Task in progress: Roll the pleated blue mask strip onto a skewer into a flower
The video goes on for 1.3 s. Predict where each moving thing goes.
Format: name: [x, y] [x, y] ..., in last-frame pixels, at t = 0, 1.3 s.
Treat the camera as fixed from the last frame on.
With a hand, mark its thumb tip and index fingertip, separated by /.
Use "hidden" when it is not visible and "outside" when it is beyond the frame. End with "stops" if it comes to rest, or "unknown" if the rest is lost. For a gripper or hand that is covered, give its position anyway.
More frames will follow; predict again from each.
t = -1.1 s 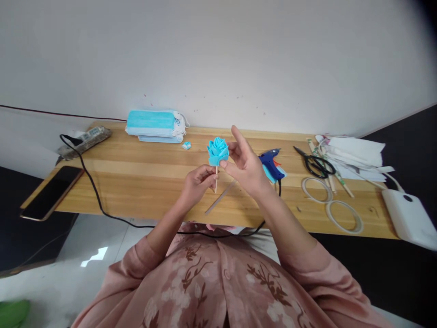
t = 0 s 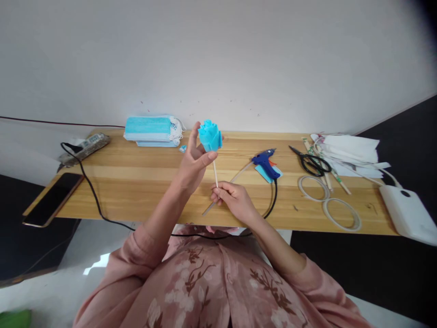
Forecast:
left hand: [217, 154]/[205, 120] [224, 182]/[223, 184]

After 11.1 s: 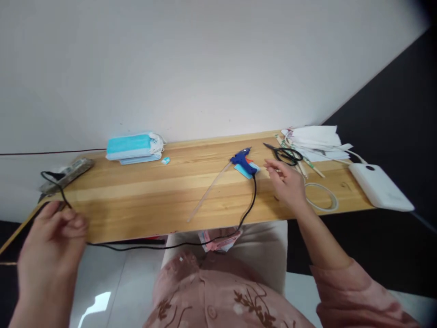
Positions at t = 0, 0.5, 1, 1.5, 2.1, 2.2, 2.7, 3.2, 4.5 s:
blue hot glue gun: [241, 159] [242, 160] [259, 143] [233, 151] [209, 157] [206, 156] [200, 157] [160, 166] [104, 183]
left hand: [93, 198]/[85, 198] [205, 179]/[209, 181] [184, 179]/[187, 179] [223, 175]/[223, 167] [215, 182]/[211, 176] [214, 182]/[209, 176] [205, 182]/[203, 175] [181, 222]/[192, 217] [162, 272]/[169, 261]
right hand: [269, 170]/[263, 164] [245, 173]/[248, 163] [261, 157]/[261, 144] [240, 170]/[232, 170] [213, 176]/[209, 164] [208, 179]/[207, 164] [202, 180]/[199, 164] [165, 182]/[160, 162] [164, 202]/[161, 198]

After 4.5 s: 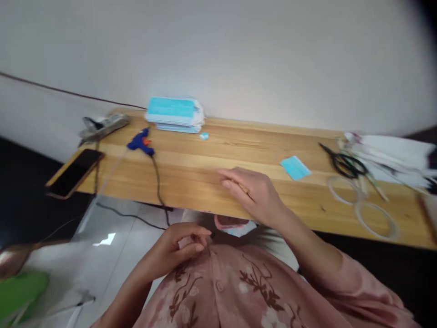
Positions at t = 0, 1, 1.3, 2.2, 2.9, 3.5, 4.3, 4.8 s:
black scissors: [343, 162] [343, 162] [343, 162] [343, 162] [338, 161] [337, 165] [335, 171] [335, 171]
smaller thin tape roll: [345, 190] [345, 190] [346, 193] [354, 201] stops
larger thin tape roll: [377, 220] [377, 220] [377, 220] [392, 213] [388, 216] stops
small blue mask scrap: [204, 136] [204, 136] [204, 136] [204, 136] [204, 136] [204, 136] [207, 144] [211, 147]
square pleated mask piece: [295, 168] [295, 168] [295, 168] [294, 163] [273, 165] [266, 164] [266, 168] [267, 176]
left hand: [205, 245]/[212, 237] [307, 191]/[307, 188] [304, 186]/[301, 185] [295, 177]/[292, 178] [273, 177]/[270, 179] [229, 162]/[235, 156] [208, 145]/[204, 142] [249, 191]/[248, 191]
right hand: [222, 180]/[213, 174] [358, 213]/[354, 202] [343, 202]/[330, 200] [404, 213]/[385, 200] [343, 173]/[342, 158] unknown

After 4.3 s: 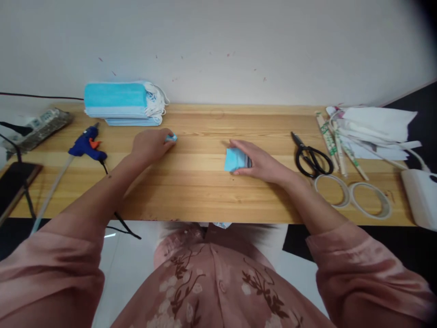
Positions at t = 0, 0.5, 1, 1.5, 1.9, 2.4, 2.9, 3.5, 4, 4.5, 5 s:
small blue mask scrap: [172, 138] [173, 142] [173, 142] [173, 142] [173, 142] [173, 142] [174, 142] [174, 149] stops
small rectangular mask piece: hidden [224, 169] [207, 171] [210, 168] [218, 176] [209, 187] [203, 189] stops
square pleated mask piece: [237, 160] [237, 170] [244, 182] [242, 191] [242, 191] [240, 187] [247, 178] stops
stack of blue face masks: [123, 100] [123, 100] [123, 100] [123, 100] [123, 100] [123, 100] [123, 100] [123, 100] [127, 99] [126, 81] [128, 92]
left hand: [173, 140]/[170, 136] [220, 190]/[220, 189] [205, 186]/[204, 186] [210, 180]/[209, 178] [212, 169]/[207, 175] [204, 178]/[205, 177] [168, 141]/[168, 139] [139, 123]/[138, 122] [133, 110]/[130, 95] [120, 88]/[118, 80] [125, 100]/[132, 93]
right hand: [230, 175]/[225, 141] [247, 159]/[240, 153] [250, 167]/[249, 169] [235, 172]/[227, 166] [223, 178]/[218, 147] [235, 182]/[230, 162] [252, 189]/[246, 179] [252, 140]/[246, 133] [257, 131]/[252, 127] [188, 122]/[185, 120] [154, 112]/[155, 108]

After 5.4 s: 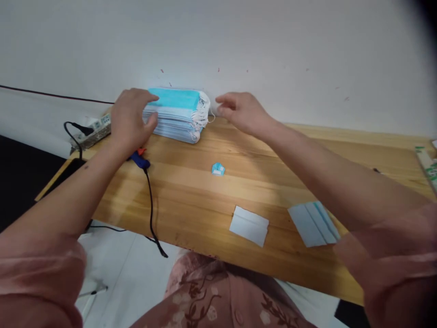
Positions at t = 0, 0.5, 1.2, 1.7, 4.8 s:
stack of blue face masks: [175, 109] [170, 108] [171, 108] [166, 122] [166, 122]
left hand: [161, 115]/[162, 103] [178, 147]/[184, 133] [180, 145]/[185, 135] [152, 212]/[150, 211] unknown
right hand: [216, 113]/[211, 106] [189, 131]/[175, 103] [189, 122]/[174, 106] [276, 140]/[265, 109] unknown

